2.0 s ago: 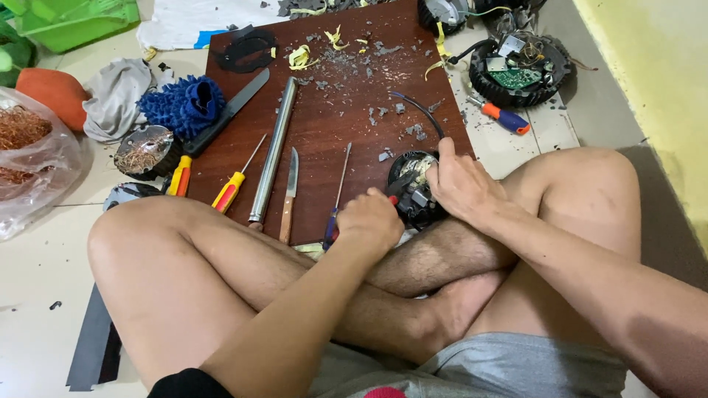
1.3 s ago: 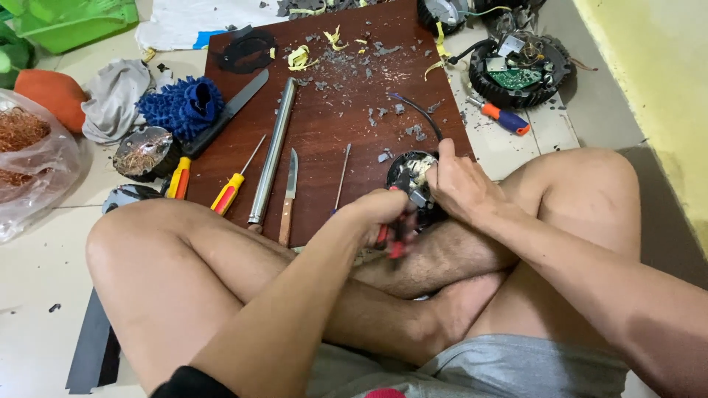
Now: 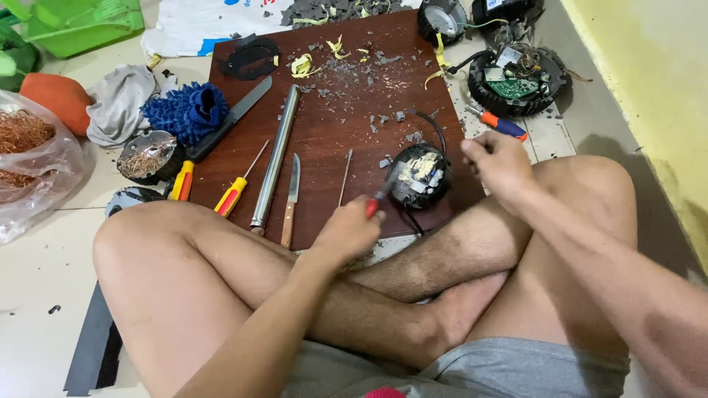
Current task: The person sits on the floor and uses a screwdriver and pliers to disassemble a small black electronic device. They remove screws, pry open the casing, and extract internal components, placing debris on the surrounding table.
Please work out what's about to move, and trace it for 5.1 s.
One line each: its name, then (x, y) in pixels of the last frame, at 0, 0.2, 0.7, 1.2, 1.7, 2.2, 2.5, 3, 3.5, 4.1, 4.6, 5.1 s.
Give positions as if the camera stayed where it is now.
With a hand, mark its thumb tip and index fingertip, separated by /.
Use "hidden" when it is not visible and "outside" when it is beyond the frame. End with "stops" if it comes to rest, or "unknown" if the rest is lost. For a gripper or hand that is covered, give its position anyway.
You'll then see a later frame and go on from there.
round black electronic device with cable and cream interior: (420, 177) (420, 177) (422, 184) (420, 184) (413, 191) (414, 194) (408, 196) (402, 192) (402, 194) (404, 195) (399, 198) (400, 199)
red and black pliers: (374, 206) (332, 207) (365, 219) (372, 226) (376, 224) (382, 213) (368, 212) (373, 234) (365, 221) (377, 213) (370, 223) (371, 231)
left hand: (381, 217)/(373, 213) (345, 207)/(340, 207) (381, 223)/(370, 235) (385, 227)/(380, 228) (390, 227)/(385, 225) (377, 214)/(366, 213) (362, 207)/(360, 208) (399, 209)/(399, 213) (378, 236)/(374, 236) (378, 217)/(366, 220) (387, 229)/(376, 224) (383, 232)/(378, 230)
right hand: (466, 146)/(465, 152) (493, 121)/(489, 123) (432, 152)/(443, 156) (435, 158)/(436, 154) (424, 163)/(426, 158) (423, 165)/(428, 163) (418, 159)/(432, 169) (423, 155)/(425, 173) (416, 159)/(423, 171) (411, 164)/(420, 168) stops

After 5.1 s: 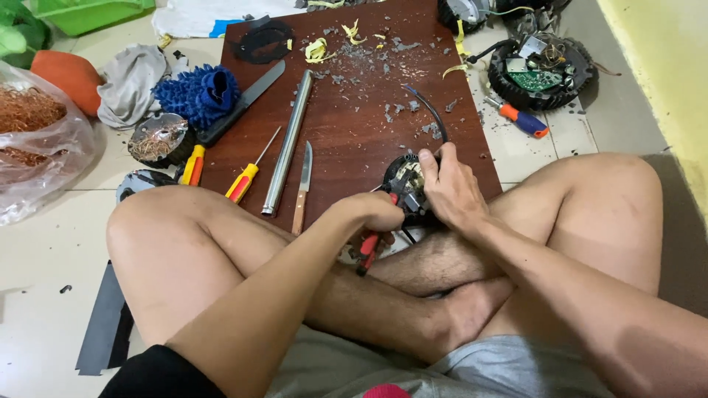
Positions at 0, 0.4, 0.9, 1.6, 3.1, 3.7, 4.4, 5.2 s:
red and black pliers: (382, 220) (360, 205) (349, 200) (358, 200) (358, 204) (363, 196) (351, 186) (360, 206)
left hand: (394, 221)/(389, 220) (358, 195)/(360, 192) (345, 214)/(343, 197) (361, 193)/(359, 196) (358, 199)/(356, 202) (356, 213)/(352, 210) (352, 187)/(348, 179) (365, 208)/(361, 212)
right hand: (426, 153)/(435, 163) (424, 154)/(432, 166) (422, 153)/(430, 167) (424, 158)/(433, 165) (420, 159)/(426, 164) (418, 156)/(424, 166) (426, 153)/(429, 186) (422, 154)/(431, 184)

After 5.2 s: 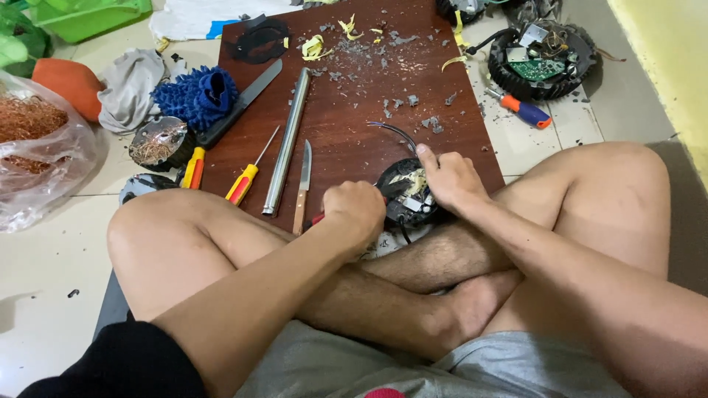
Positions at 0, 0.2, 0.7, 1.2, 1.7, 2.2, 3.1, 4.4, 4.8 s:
round black electronic device with cable and cream interior: (408, 191) (411, 193) (413, 194) (429, 176) (432, 180) (432, 182) (436, 180) (431, 174) (427, 179)
red and black pliers: (361, 205) (377, 204) (377, 228) (373, 192) (370, 204) (368, 205) (339, 186) (288, 186) (288, 186)
thin screwdriver with dark blue handle: hidden hidden (363, 194) (363, 194) (363, 194) (363, 194) (363, 194) (370, 223) (369, 225)
left hand: (366, 206)/(362, 210) (383, 207)/(372, 213) (398, 211)/(395, 225) (388, 201)/(368, 201) (364, 211)/(356, 206) (363, 215)/(353, 205) (341, 200)/(334, 192) (367, 229)/(377, 219) (364, 236)/(376, 235)
right hand: (420, 149)/(431, 179) (416, 154)/(419, 176) (417, 154)/(424, 182) (450, 133)/(460, 128) (420, 172)/(414, 168) (426, 156)/(424, 154) (466, 124)/(470, 130) (440, 141)/(437, 137) (431, 140)/(434, 141)

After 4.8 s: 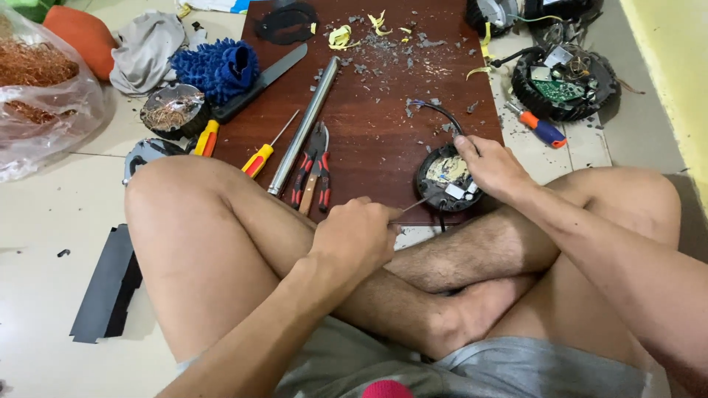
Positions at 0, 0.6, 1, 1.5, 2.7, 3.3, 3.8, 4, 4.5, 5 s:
thin screwdriver with dark blue handle: (393, 216) (389, 215) (407, 212) (391, 221) (402, 222) (398, 214) (426, 229) (425, 216) (363, 175) (389, 184)
left hand: (387, 226)/(397, 227) (376, 226)/(379, 232) (410, 226)/(411, 231) (385, 229)/(396, 221) (407, 235)/(405, 234) (396, 218)/(408, 215) (422, 235)/(425, 230) (425, 224)/(429, 218) (355, 185)/(356, 178) (325, 168)/(300, 166)
right hand: (460, 141)/(459, 143) (457, 145)/(455, 148) (457, 147)/(455, 152) (450, 149)/(447, 156) (452, 151)/(456, 157) (455, 149)/(456, 151) (461, 150)/(461, 156) (459, 153)/(464, 159) (447, 172)/(484, 149) (462, 158)/(473, 157)

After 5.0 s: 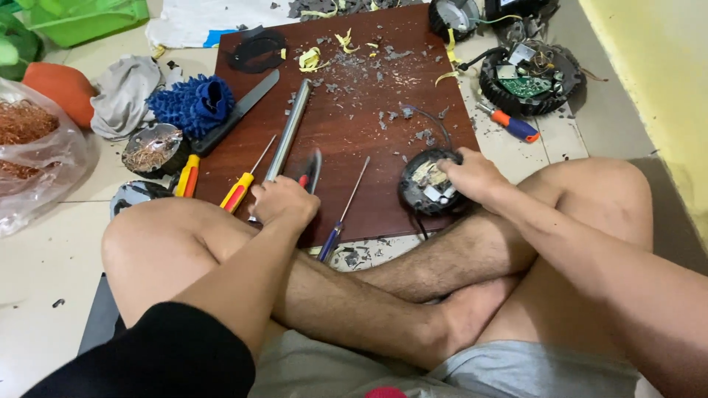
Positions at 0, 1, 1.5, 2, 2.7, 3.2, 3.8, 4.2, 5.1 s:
round black electronic device with cable and cream interior: (434, 182) (430, 190) (425, 195) (421, 187) (428, 191) (425, 193) (421, 194) (422, 184) (414, 175)
red and black pliers: (302, 186) (379, 209) (395, 216) (389, 216) (368, 197) (362, 203) (372, 209) (376, 210) (297, 170)
left hand: (302, 187)/(278, 187) (382, 222)/(362, 208) (387, 229)/(375, 222) (403, 219)/(399, 226) (364, 193)/(356, 186) (352, 203)/(350, 202) (377, 214)/(366, 211) (379, 226)/(372, 226) (316, 183)/(303, 182)
right hand: (435, 164)/(448, 161) (431, 161)/(437, 161) (429, 158)/(435, 166) (439, 151)/(445, 164) (437, 155)/(447, 169) (423, 190)/(442, 165) (428, 167)/(439, 169) (449, 149)/(454, 163) (422, 175)/(430, 172)

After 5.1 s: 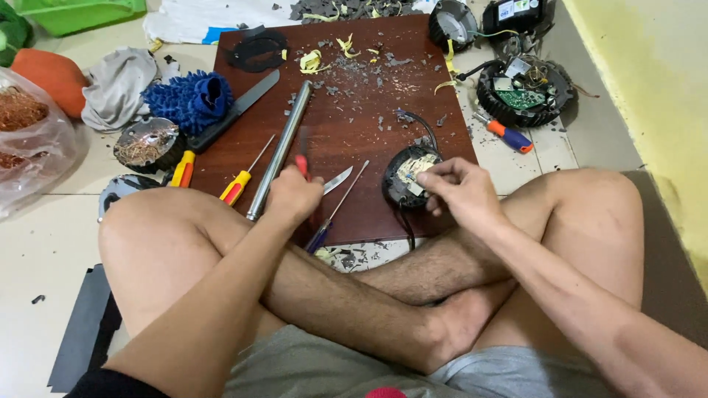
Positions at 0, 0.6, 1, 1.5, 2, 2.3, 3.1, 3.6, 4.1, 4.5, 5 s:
round black electronic device with cable and cream interior: (414, 178) (414, 178) (414, 178) (414, 178) (414, 178) (414, 178) (416, 183) (421, 174) (450, 170) stops
red and black pliers: (302, 168) (321, 165) stops
thin screwdriver with dark blue handle: (337, 207) (337, 207) (337, 207) (337, 207) (337, 207) (337, 207) (337, 207) (337, 207) (337, 207) (351, 211) (350, 229)
small grey electronic component: (421, 178) (395, 225) (392, 218) (391, 217) (390, 220) (389, 221) (378, 206) (376, 202) (390, 202) (395, 201) (388, 204)
left hand: (319, 182)/(305, 182) (397, 225)/(389, 223) (390, 211)/(395, 220) (389, 213)/(393, 217) (383, 214)/(391, 220) (383, 215)/(390, 218) (371, 205)/(375, 202) (354, 199)/(354, 201) (306, 200)/(302, 205) (348, 231)/(338, 214) (356, 243)/(354, 231)
right hand: (424, 178)/(431, 175) (398, 233)/(395, 220) (395, 221)/(396, 215) (398, 218)/(394, 212) (398, 227)/(398, 221) (399, 227)/(396, 219) (408, 168)/(403, 153) (378, 207)/(377, 199) (389, 208)/(395, 204) (395, 205)/(399, 204) (389, 205)/(392, 200)

